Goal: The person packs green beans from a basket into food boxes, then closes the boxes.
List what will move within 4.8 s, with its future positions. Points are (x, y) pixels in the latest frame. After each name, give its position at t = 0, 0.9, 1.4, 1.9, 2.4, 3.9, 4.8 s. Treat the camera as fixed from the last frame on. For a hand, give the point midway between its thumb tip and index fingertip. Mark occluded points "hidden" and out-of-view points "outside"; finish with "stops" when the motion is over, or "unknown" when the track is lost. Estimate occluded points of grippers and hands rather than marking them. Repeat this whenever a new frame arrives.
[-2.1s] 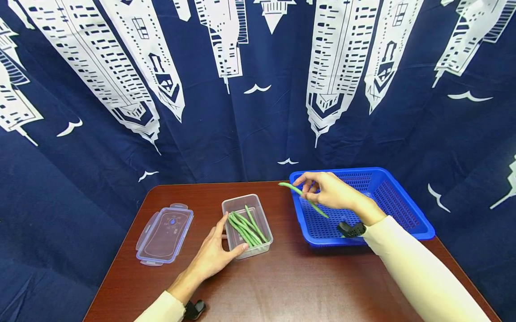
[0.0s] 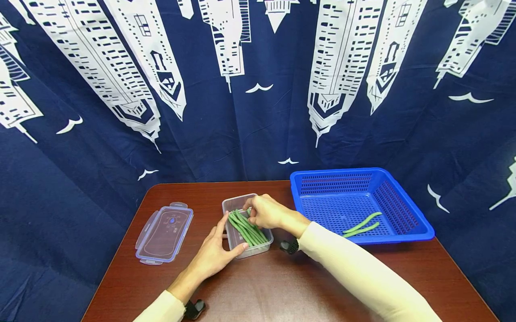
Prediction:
green bean: (363, 224) (363, 224) (363, 224) (363, 224) (356, 221) (330, 198) (300, 204)
right hand: (253, 215) (285, 208) (319, 208) (347, 223) (363, 227) (326, 195) (298, 199)

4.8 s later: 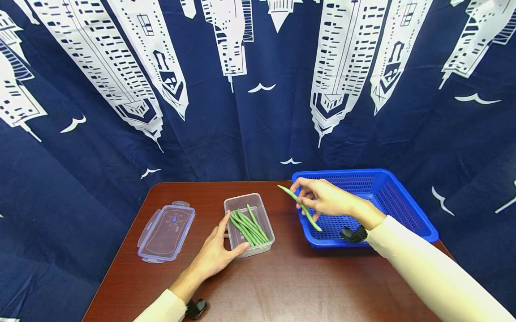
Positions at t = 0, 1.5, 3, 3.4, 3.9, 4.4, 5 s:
green bean: (302, 205) (258, 219) stops
right hand: (300, 200) (257, 209) (294, 203) (318, 210) (339, 221) (358, 230) (361, 234)

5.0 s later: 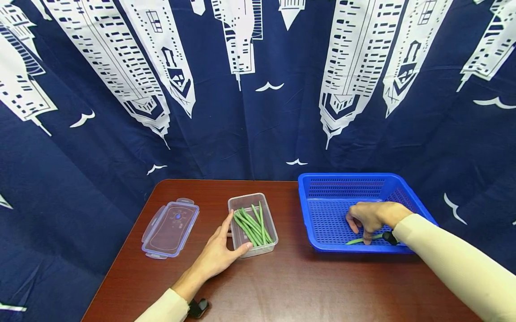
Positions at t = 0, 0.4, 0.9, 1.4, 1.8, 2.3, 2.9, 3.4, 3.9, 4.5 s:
green bean: (368, 239) (363, 233) (361, 224) (349, 211) (343, 205) (324, 208) (295, 214) (271, 220) (262, 219) (261, 218)
right hand: (368, 240) (369, 234) (363, 222) (350, 208) (343, 202) (321, 203) (293, 208) (270, 213) (263, 209) (262, 209)

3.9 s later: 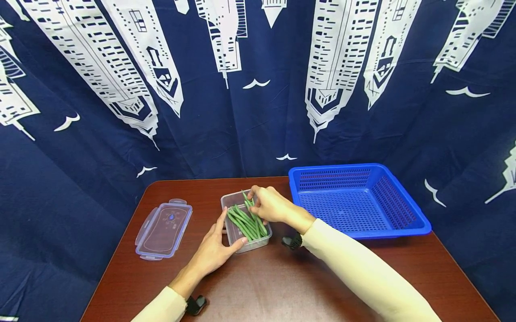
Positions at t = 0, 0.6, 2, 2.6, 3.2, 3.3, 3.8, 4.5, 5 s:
clear blue-rimmed box lid: (164, 230) (164, 230) (164, 230) (164, 230) (164, 230) (164, 230) (166, 230) (166, 229) (166, 217)
left hand: (241, 223) (241, 223) (241, 223) (240, 222) (222, 212) (211, 209) (159, 219) (149, 230) (150, 212)
right hand: (255, 205) (254, 205) (258, 208) (260, 221) stops

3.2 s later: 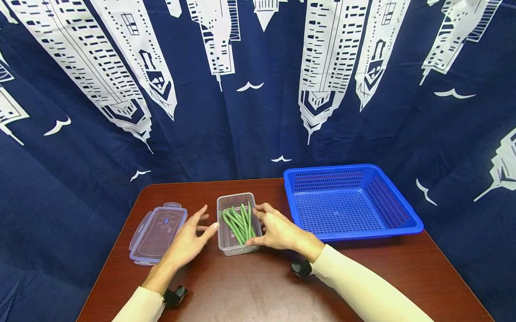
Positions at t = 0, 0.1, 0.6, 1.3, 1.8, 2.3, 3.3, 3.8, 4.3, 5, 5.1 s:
clear blue-rimmed box lid: (159, 233) (159, 233) (161, 234) (160, 233) (160, 221) (164, 209) (212, 202) (223, 201) (232, 201) (235, 210) (235, 213)
left hand: (217, 215) (206, 212) (153, 223) (143, 234) (144, 215) (147, 201) (208, 207) (229, 211) (211, 200) (221, 212) (220, 212)
right hand: (255, 227) (255, 227) (255, 227) (254, 228) (253, 226) (249, 216) (224, 196) (233, 194) (249, 192) (258, 200) (258, 202)

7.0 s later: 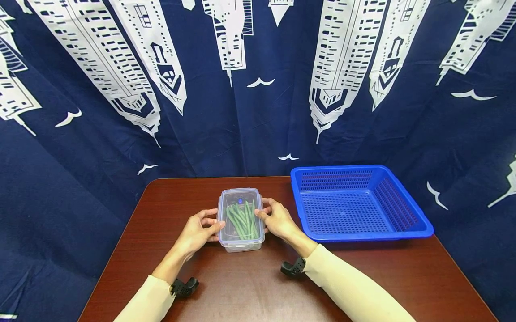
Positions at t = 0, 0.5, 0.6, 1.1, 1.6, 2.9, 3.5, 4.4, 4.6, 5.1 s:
right hand: (263, 205) (262, 205) (262, 205) (262, 208) (261, 212) (262, 215) stops

